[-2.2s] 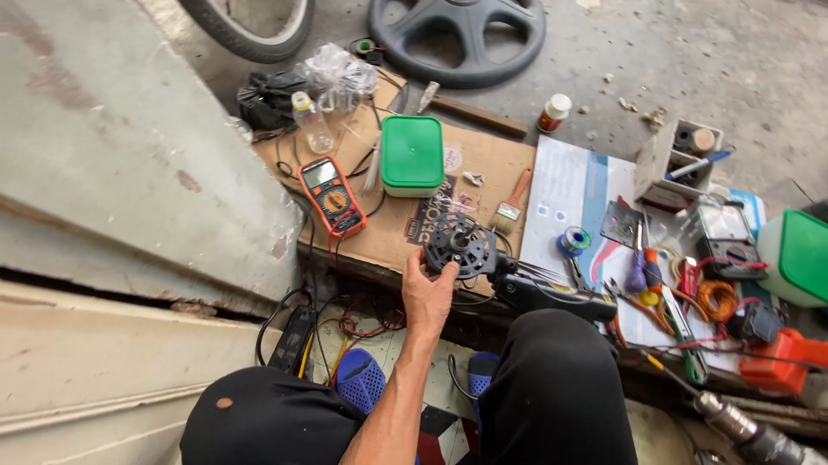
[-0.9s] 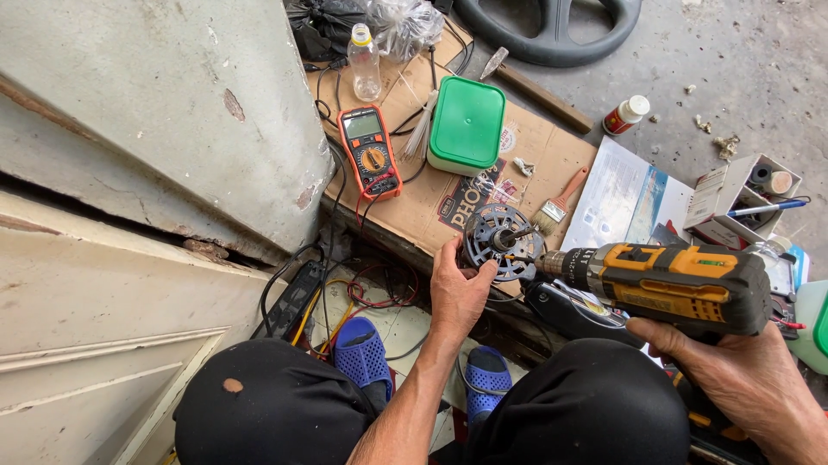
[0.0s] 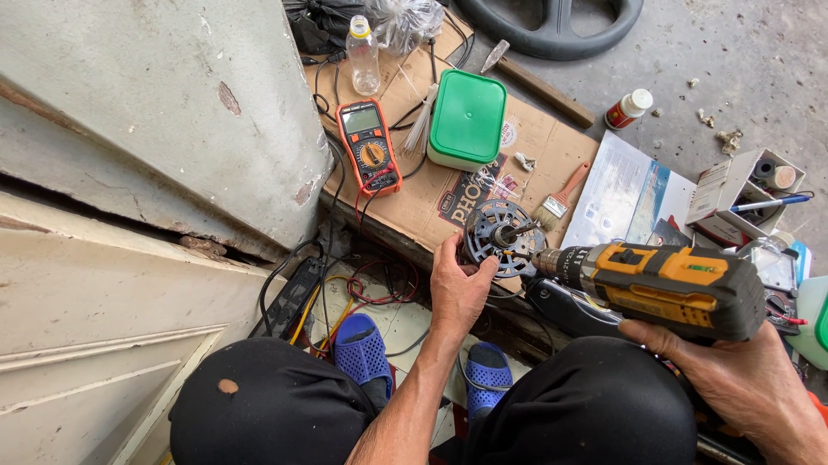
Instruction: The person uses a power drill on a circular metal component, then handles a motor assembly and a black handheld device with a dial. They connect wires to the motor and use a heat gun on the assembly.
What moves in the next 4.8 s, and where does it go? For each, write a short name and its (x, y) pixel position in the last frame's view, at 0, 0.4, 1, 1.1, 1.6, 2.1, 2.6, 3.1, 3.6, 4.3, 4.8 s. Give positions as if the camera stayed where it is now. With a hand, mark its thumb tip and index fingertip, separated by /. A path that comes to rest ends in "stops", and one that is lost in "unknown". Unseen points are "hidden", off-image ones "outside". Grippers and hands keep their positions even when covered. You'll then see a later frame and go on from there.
yellow and black cordless drill: (670, 294) (667, 302) (669, 303) (670, 304) (654, 268) (665, 251) (657, 253) (654, 251) (659, 250) (656, 248) (649, 246)
right hand: (628, 325)/(636, 281) (624, 332)/(634, 297) (624, 333)/(636, 302) (624, 333)/(638, 304) (613, 318)/(609, 261) (614, 294)/(642, 317) (609, 297)/(609, 297) (609, 293)/(610, 291) (610, 291)/(618, 298) (611, 291)/(607, 284) (612, 291)/(598, 265)

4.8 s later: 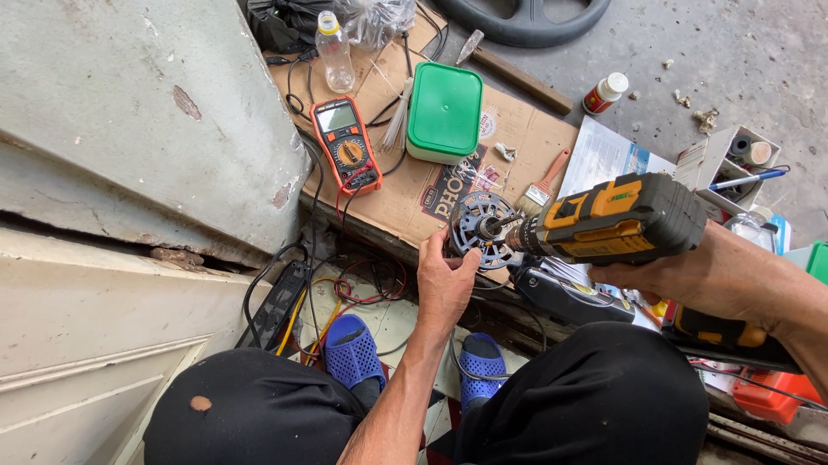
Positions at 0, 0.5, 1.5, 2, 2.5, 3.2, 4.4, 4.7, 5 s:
yellow and black cordless drill: (625, 227) (625, 227) (750, 329) outside hidden hidden hidden hidden hidden
fan motor assembly with black dial housing: (502, 251) (502, 251) (518, 265) (513, 264) (513, 266) (505, 262) (487, 260) (476, 288) (477, 289)
left hand: (474, 250)/(457, 228) (474, 251)/(457, 230) (487, 254)/(472, 232) (493, 254)/(469, 233) (492, 251)/(471, 231) (487, 254)/(472, 235) (438, 249)/(424, 205) (495, 322)/(420, 235) (474, 320)/(423, 252)
right hand: (590, 275)/(577, 250) (591, 275)/(576, 249) (742, 368)/(693, 321) outside unknown

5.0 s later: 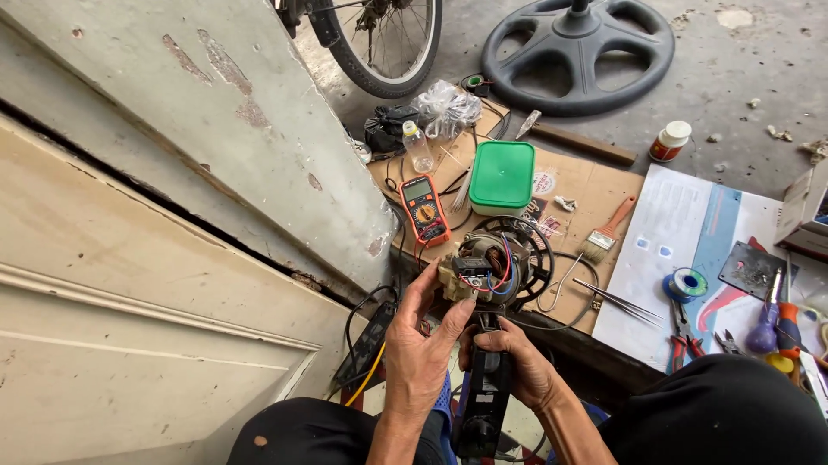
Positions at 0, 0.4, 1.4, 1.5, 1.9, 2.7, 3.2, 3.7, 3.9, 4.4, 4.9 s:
fan motor assembly with black dial housing: (492, 294) (500, 288) (507, 290) (509, 291) (518, 284) (546, 278) (570, 284) stops
left hand: (468, 303)/(441, 261) (461, 283)/(447, 247) (461, 293)/(451, 262) (463, 295)/(453, 261) (466, 290)/(457, 251) (519, 286)/(512, 263) (570, 305)/(562, 272) (585, 303)/(570, 273) (588, 303)/(570, 276) (581, 297)/(565, 278) (568, 292)/(555, 276)
right hand: (479, 338)/(465, 343) (489, 334)/(478, 316) (485, 329)/(482, 327) (486, 329)/(481, 329) (499, 324)/(485, 310) (524, 319)/(509, 320) (537, 334)/(521, 331) (548, 345)/(530, 338) (545, 342)/(525, 333) (545, 328)/(520, 315) (542, 323)/(513, 307)

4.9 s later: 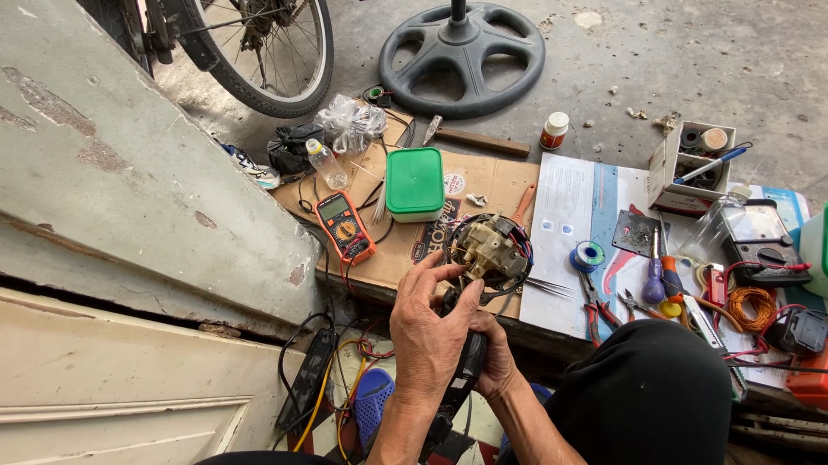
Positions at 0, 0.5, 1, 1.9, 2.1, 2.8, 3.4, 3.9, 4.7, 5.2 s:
fan motor assembly with black dial housing: (484, 278) (481, 278) (476, 283) (493, 290) (496, 294) (480, 299) (478, 296) (460, 303) (478, 298) (481, 298)
left hand: (477, 286)/(463, 272) (470, 288)/(458, 275) (453, 282)/(443, 269) (336, 374)/(365, 358) (374, 398)/(370, 370) (431, 388)/(424, 369) (433, 394)/(424, 370) (428, 405)/(436, 395) (441, 394)/(406, 382) (428, 393)/(417, 374)
right hand: (467, 319)/(438, 308) (462, 318)/(436, 310) (455, 318)/(437, 318) (471, 299)/(454, 297) (474, 297)/(462, 300) (466, 302)/(455, 303) (467, 301)/(457, 305) (448, 310)/(441, 317) (466, 303)/(457, 307) (465, 305)/(454, 306)

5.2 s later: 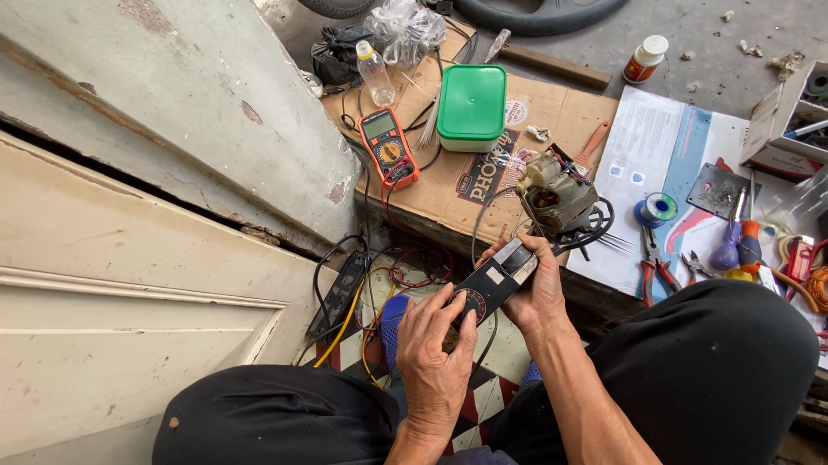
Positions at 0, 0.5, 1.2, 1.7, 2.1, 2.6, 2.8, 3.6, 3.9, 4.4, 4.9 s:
fan motor assembly with black dial housing: (542, 229) (533, 229) (529, 230) (531, 232) (528, 230) (529, 231) (526, 231) (524, 229) (524, 224) (514, 219) (509, 209)
left hand: (472, 316)/(464, 296) (471, 319)/(471, 295) (476, 331)/(443, 289) (465, 310)/(457, 298) (460, 312)/(453, 304) (470, 322)/(444, 296) (480, 339)/(443, 297) (477, 337)/(447, 308) (470, 331)/(450, 304) (478, 346)/(496, 314) (500, 320)/(481, 272)
right hand: (520, 235)/(507, 235) (515, 235)/(506, 245) (510, 234)/(510, 243) (512, 237)/(513, 245) (510, 237)/(512, 244) (511, 237)/(516, 242) (509, 236)/(512, 239) (500, 241)/(502, 235) (508, 233)/(500, 240) (528, 228)/(478, 226) (517, 205)/(475, 216)

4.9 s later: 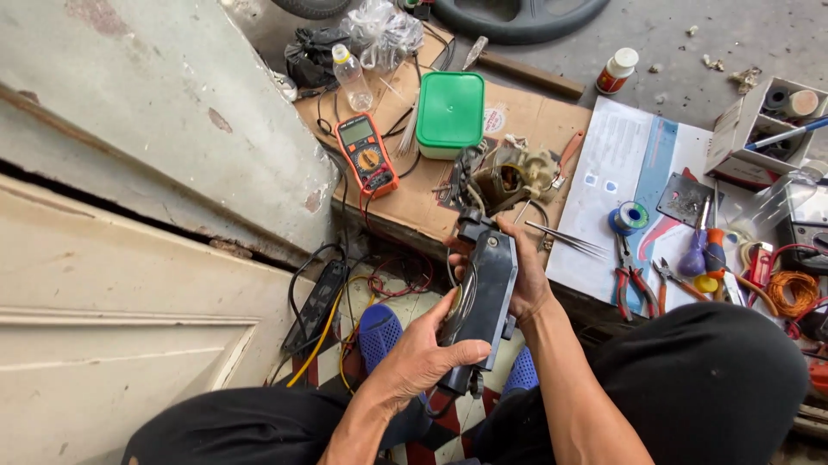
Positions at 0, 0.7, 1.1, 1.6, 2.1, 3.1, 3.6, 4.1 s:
fan motor assembly with black dial housing: (492, 222) (498, 224) (516, 232) (524, 234) (519, 224) (504, 227) (515, 230) (672, 168)
grey power cord: (450, 265) (450, 265) (450, 265) (450, 265) (450, 265) (450, 265) (450, 265) (424, 331)
left hand: (486, 340)/(464, 285) (510, 317)/(483, 279) (519, 315)/(494, 295) (517, 326)/(515, 308) (532, 314)/(519, 296) (519, 352)/(484, 316) (525, 366)/(484, 309) (375, 296)/(391, 262)
right hand: (499, 217)/(457, 228) (518, 263)/(512, 260) (521, 279)/(519, 274) (529, 266)/(526, 270) (517, 255)/(520, 244) (498, 274)/(507, 283) (493, 268)/(505, 268) (619, 223)/(607, 222)

